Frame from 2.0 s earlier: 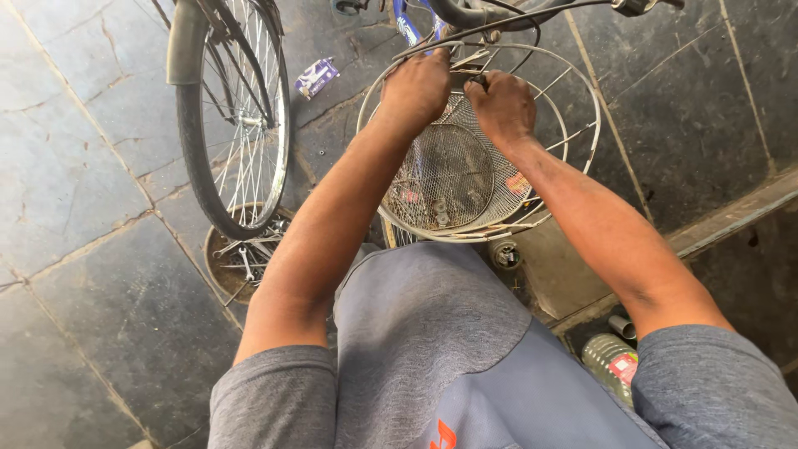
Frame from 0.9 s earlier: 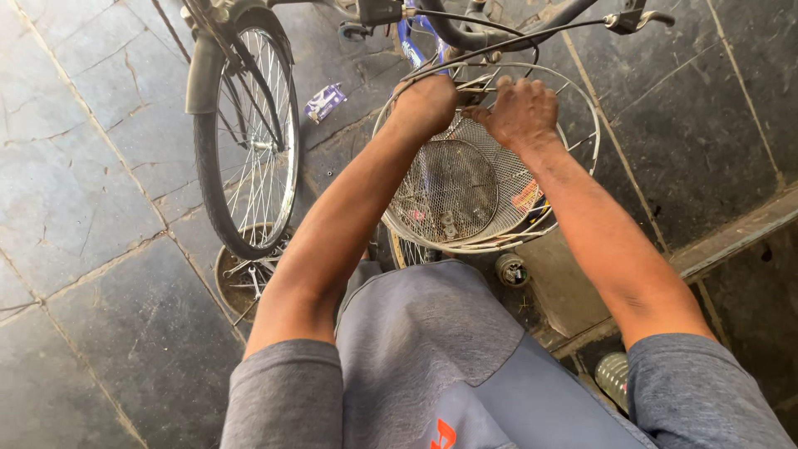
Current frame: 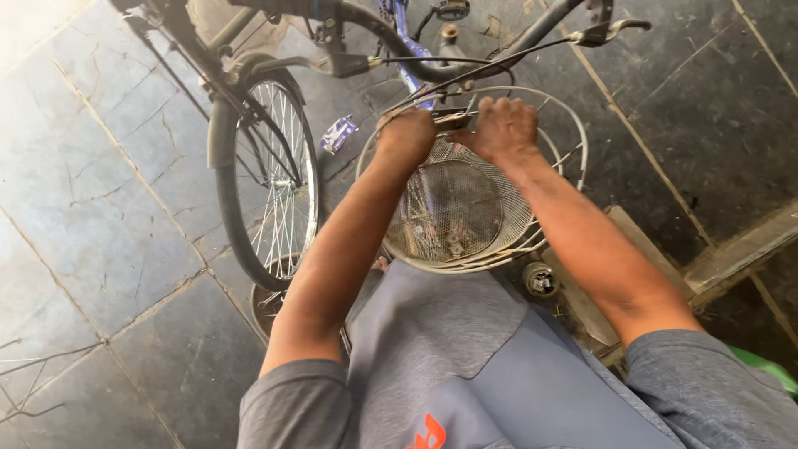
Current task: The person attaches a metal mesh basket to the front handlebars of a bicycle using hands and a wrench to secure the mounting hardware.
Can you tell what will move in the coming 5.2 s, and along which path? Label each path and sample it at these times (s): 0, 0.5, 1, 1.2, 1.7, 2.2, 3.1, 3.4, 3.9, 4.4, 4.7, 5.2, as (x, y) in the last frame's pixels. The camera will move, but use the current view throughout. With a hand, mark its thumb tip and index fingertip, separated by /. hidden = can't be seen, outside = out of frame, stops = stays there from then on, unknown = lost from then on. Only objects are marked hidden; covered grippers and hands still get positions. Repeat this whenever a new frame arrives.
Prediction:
white wire mesh basket: (470, 185) (473, 229) (463, 182) (464, 181) (468, 182) (468, 173) (465, 174) (465, 165) (467, 161) (462, 165) (470, 167) (475, 164)
blue bicycle: (421, 62) (431, 105) (420, 72) (420, 73) (429, 71) (440, 65) (434, 69) (431, 57) (435, 48) stops
left hand: (422, 129)/(420, 129) (427, 125)/(424, 135) (415, 124)/(414, 123) (417, 119)/(414, 118) (420, 125)/(415, 120) (417, 114)/(416, 113) (416, 106)/(409, 103) (440, 128)/(434, 120) (457, 112)/(446, 112) (459, 116)/(453, 114) stops
right hand: (446, 143)/(493, 122) (462, 175)/(505, 137) (445, 139)/(490, 116) (445, 135)/(489, 109) (451, 132)/(492, 104) (448, 128)/(497, 100) (446, 121)/(493, 102) (453, 116)/(495, 99) (459, 109)/(495, 91) (516, 68)/(496, 72) (514, 81)/(495, 72) (519, 71)/(496, 54)

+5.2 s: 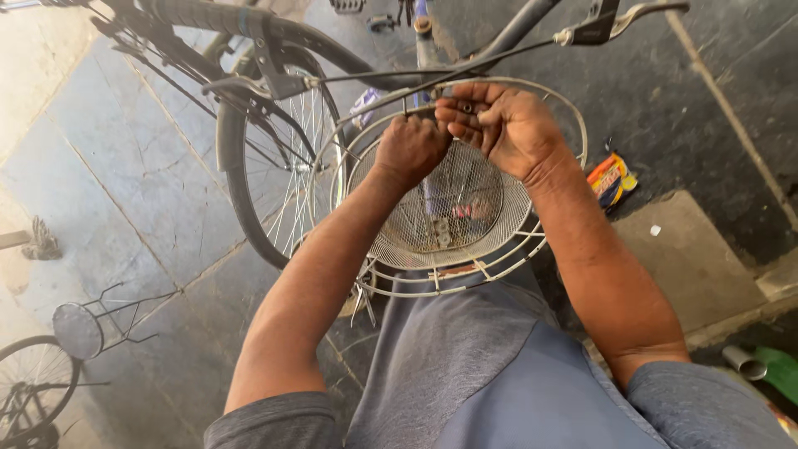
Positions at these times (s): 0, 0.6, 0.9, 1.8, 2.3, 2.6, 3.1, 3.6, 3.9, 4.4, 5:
white wire mesh basket: (454, 191) (458, 178) (461, 168) (461, 165) stops
blue bicycle: (424, 56) (424, 56) (420, 40) (431, 32) stops
silver open-end wrench: hidden hidden (470, 125) hidden hidden hidden hidden hidden hidden hidden (482, 109)
left hand: (437, 136)/(432, 133) (449, 127)/(443, 129) (447, 113)/(441, 115) (452, 104)/(444, 107) stops
right hand: (483, 110)/(455, 90) (624, 106)/(635, 89) (591, 35)/(593, 29) (454, 72)/(450, 81) (451, 78)/(455, 80) (452, 73)/(453, 81) (449, 76)/(450, 79) (449, 71)/(448, 77) (451, 71)/(453, 74) (451, 71)/(448, 76) (459, 80)/(458, 84)

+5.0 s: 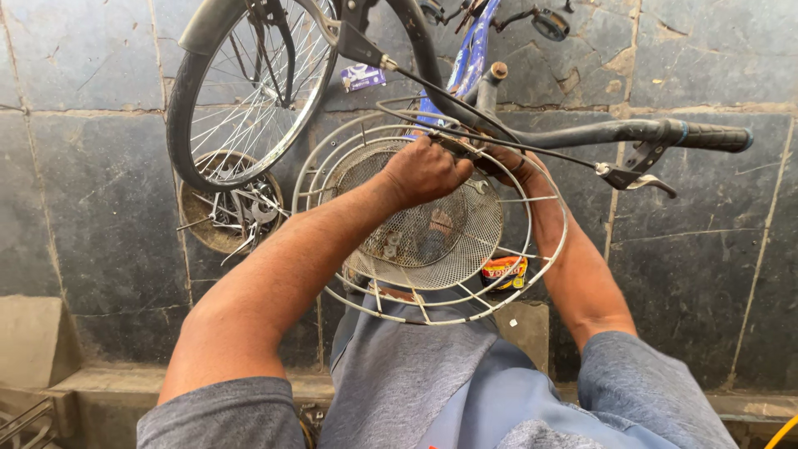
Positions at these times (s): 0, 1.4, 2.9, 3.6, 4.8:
white wire mesh basket: (430, 216) (414, 215) (419, 211) (418, 213) (401, 216)
silver open-end wrench: (474, 186) (362, 182) (362, 188) hidden hidden
left hand: (456, 168)/(447, 168) (376, 190)/(393, 191) (376, 197)/(396, 194) (347, 152)/(347, 146) (343, 158)/(342, 153)
right hand: (469, 142)/(464, 143) (419, 217)/(420, 199) (431, 163)/(442, 163) (433, 163)/(440, 157) (414, 157)/(440, 163)

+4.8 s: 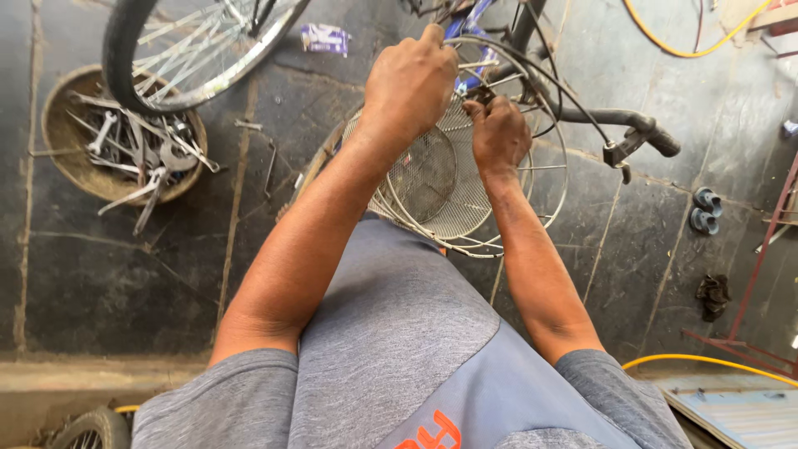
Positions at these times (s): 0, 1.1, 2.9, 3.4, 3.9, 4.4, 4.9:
white wire mesh basket: (455, 152) (492, 156) hidden hidden (508, 168) (500, 153) (473, 150)
small metal nut: hidden (582, 171) hidden hidden (726, 45) hidden hidden
left hand: (442, 74)/(439, 70) (469, 59)/(454, 55) unknown
right hand: (465, 104)/(486, 115) (586, 178)/(582, 160) (731, 190)/(736, 186) (738, 110)/(741, 104) (731, 47)/(733, 38) (697, 5)/outside (593, 12)/(585, 11)

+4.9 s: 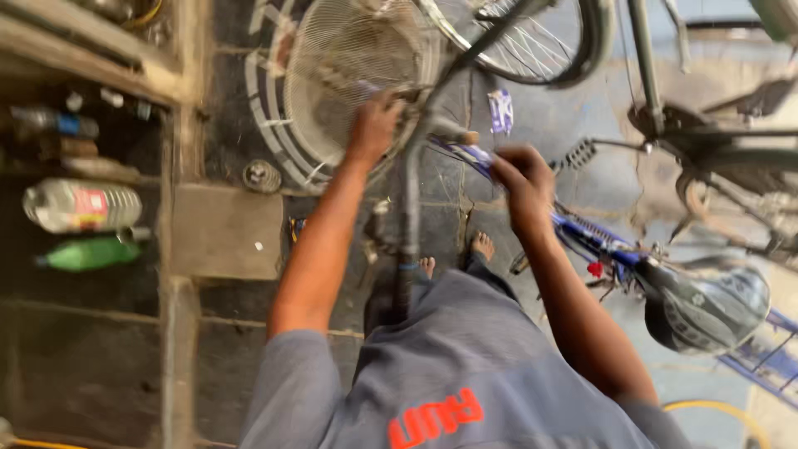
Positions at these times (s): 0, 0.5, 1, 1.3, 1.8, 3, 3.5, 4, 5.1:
white wire mesh basket: (349, 81) (356, 55) (356, 58) (372, 48) stops
left hand: (392, 103)/(398, 92) (388, 117)/(395, 103) (396, 96)/(395, 104) (409, 85)/(403, 104) (417, 77)/(403, 108) (414, 96)/(411, 101) (411, 96)/(411, 99) (411, 97)/(410, 102) (420, 101)/(416, 105)
right hand: (493, 162)/(494, 159) (430, 107)/(431, 100) (429, 105)/(432, 100) (428, 104)/(425, 97) (426, 109)/(426, 105) (423, 109)/(425, 110) (423, 114)/(428, 111) (422, 108)/(425, 107) (428, 108)/(428, 100)

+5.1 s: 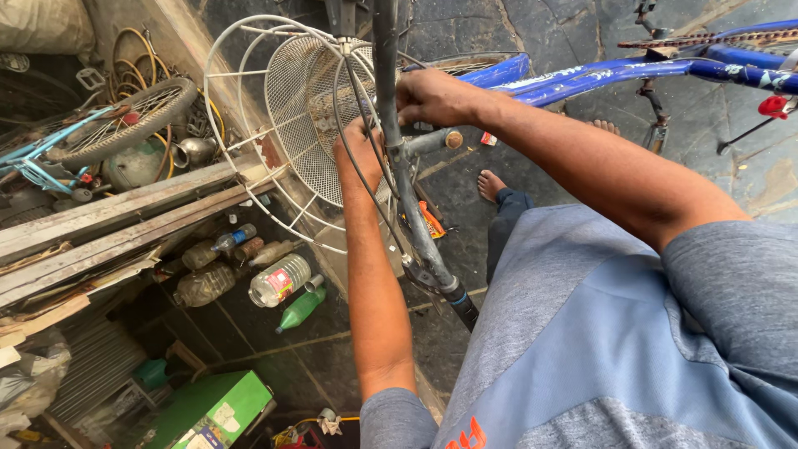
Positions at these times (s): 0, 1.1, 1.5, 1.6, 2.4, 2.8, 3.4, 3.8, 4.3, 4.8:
white wire mesh basket: (309, 127) (297, 169) (297, 169) (297, 169) (305, 134) stops
silver open-end wrench: hidden (329, 188) (444, 284) (437, 289) (418, 124) (411, 66) (466, 96) (478, 84) hidden hidden
left hand: (383, 129)/(385, 131) (327, 187)/(339, 178) (425, 305)/(424, 293) (437, 305)/(436, 299) (357, 166)/(368, 124) (373, 151)/(378, 125) stops
right hand: (400, 122)/(397, 109) (534, 124)/(541, 127) (455, 278)/(434, 257) (466, 276)/(453, 269) (417, 83)/(398, 86) (421, 96)/(418, 92) (474, 102)/(473, 106) (485, 100)/(473, 103) (462, 88)/(443, 85) (416, 101)/(401, 102)

